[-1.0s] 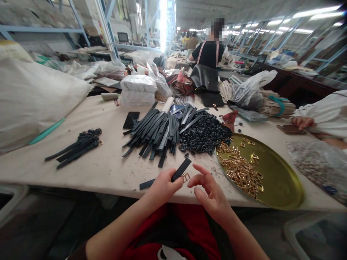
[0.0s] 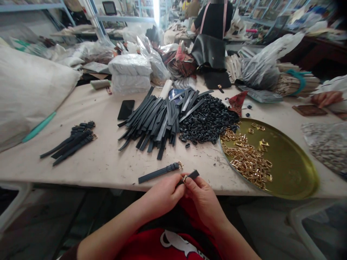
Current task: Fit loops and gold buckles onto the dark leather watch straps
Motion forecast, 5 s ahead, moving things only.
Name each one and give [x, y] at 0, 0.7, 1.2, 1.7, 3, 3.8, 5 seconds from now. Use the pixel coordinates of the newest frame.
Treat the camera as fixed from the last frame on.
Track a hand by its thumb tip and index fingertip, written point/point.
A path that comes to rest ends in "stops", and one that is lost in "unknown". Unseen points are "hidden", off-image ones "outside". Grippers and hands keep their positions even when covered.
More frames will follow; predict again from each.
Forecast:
dark leather strap: [188, 178] [181, 200] [185, 189] [178, 161] [183, 200] [189, 176] [183, 235]
gold buckle: [184, 178] [178, 203] [177, 190] [174, 160] hidden [183, 173] [203, 233]
small black strap loop: hidden hidden hidden [184, 141] [190, 196] [189, 175] [183, 235]
left hand: [184, 186]/[185, 189] [180, 208]/[178, 212] [181, 195]/[176, 201] [176, 162]/[177, 167] [187, 200]/[191, 207] [184, 176]/[180, 168] [182, 240]/[184, 229]
right hand: [188, 178]/[184, 174] [184, 200]/[183, 205] [181, 194]/[184, 197] [186, 144]/[185, 146] [192, 194]/[191, 189] [199, 169]/[192, 173] [188, 231]/[188, 234]

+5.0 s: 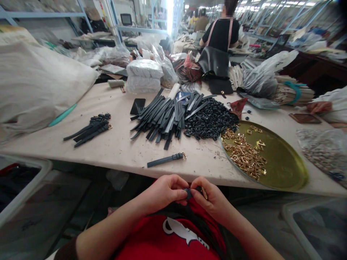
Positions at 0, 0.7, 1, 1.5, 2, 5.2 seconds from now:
dark leather strap: [189, 194] [191, 178] [186, 169] [186, 153] hidden hidden
gold buckle: [204, 193] [204, 177] [198, 171] [196, 153] [186, 144] hidden
small black strap loop: [189, 194] [191, 178] [186, 169] [186, 153] hidden hidden
black leather handbag with gold clasp: [215, 65] [215, 65] [215, 65] [215, 65] [215, 65] [253, 70]
left hand: [188, 195]/[189, 191] [189, 180]/[187, 189] [186, 171]/[184, 180] [184, 154]/[184, 161] [177, 148]/[176, 153] [316, 35]/[313, 38]
right hand: [192, 192]/[193, 193] [195, 174]/[190, 169] [191, 165]/[186, 162] [189, 150]/[184, 147] [179, 141]/[175, 142] [297, 57]/[291, 60]

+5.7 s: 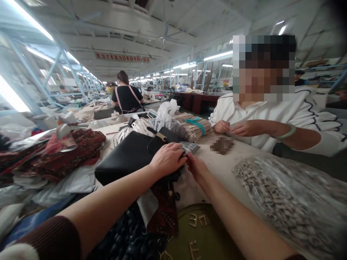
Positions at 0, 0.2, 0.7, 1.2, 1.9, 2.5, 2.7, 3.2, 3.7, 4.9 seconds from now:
black leather handbag with gold clasp: [136, 155] [143, 161] [152, 162] [156, 163] [154, 162] [149, 163] [148, 163] [150, 163] [149, 162] [152, 163]
left hand: [185, 161]/[184, 157] [188, 168]/[184, 165] [187, 164]/[183, 166] [185, 160]/[184, 169] [185, 161]/[187, 169] [184, 161]/[186, 169] [184, 161]/[186, 168] [185, 162]/[187, 169] [184, 162]/[186, 167] [188, 168]/[188, 172]
right hand: [188, 152]/[186, 156] [191, 152]/[190, 158] [185, 148]/[184, 149] [194, 165]/[191, 158] [195, 166]/[189, 158] [192, 170]/[186, 164] [193, 169]/[186, 165] [194, 167]/[189, 159] [193, 168]/[187, 165] [192, 165]/[190, 165]

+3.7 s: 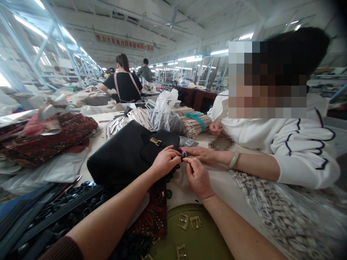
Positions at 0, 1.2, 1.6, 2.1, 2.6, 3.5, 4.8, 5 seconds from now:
black leather handbag with gold clasp: [130, 152] [130, 153] [130, 152] [132, 151] [133, 153] [139, 152] stops
left hand: [178, 157]/[181, 163] [183, 164]/[182, 169] [183, 170]/[183, 172] [183, 171]/[183, 174] [181, 166]/[180, 171] [186, 165]/[183, 170] [185, 161]/[181, 165] [184, 159]/[181, 163]
right hand: [189, 165]/[182, 161] [188, 161]/[185, 161] [189, 161]/[186, 165] [188, 161]/[186, 168] [188, 162]/[186, 165] [192, 162]/[191, 164] [192, 162]/[189, 161] [190, 165]/[184, 158]

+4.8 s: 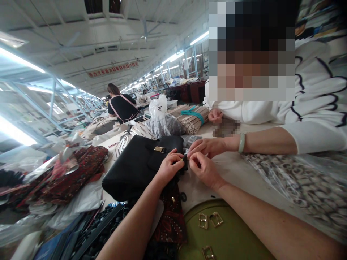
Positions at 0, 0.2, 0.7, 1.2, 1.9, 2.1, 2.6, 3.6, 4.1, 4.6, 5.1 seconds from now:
black leather handbag with gold clasp: [140, 165] [140, 166] [139, 166] [137, 166] [137, 167] [137, 167] [137, 167] [133, 170] stops
right hand: [192, 161]/[190, 161] [191, 164]/[184, 159] [191, 164]/[185, 158] [193, 161]/[187, 158] [194, 161]/[187, 157] [193, 161]/[187, 157] [192, 161]/[186, 156] [188, 169]/[182, 153] [186, 170]/[180, 154] [188, 167]/[186, 151] [187, 168]/[183, 154]

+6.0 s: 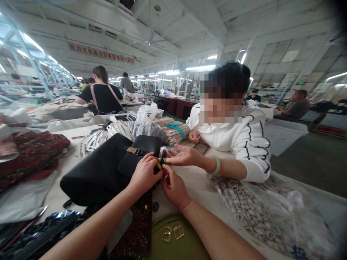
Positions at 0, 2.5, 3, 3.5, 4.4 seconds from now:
black leather handbag with gold clasp: [108, 169] hidden hidden [39, 182] [39, 182]

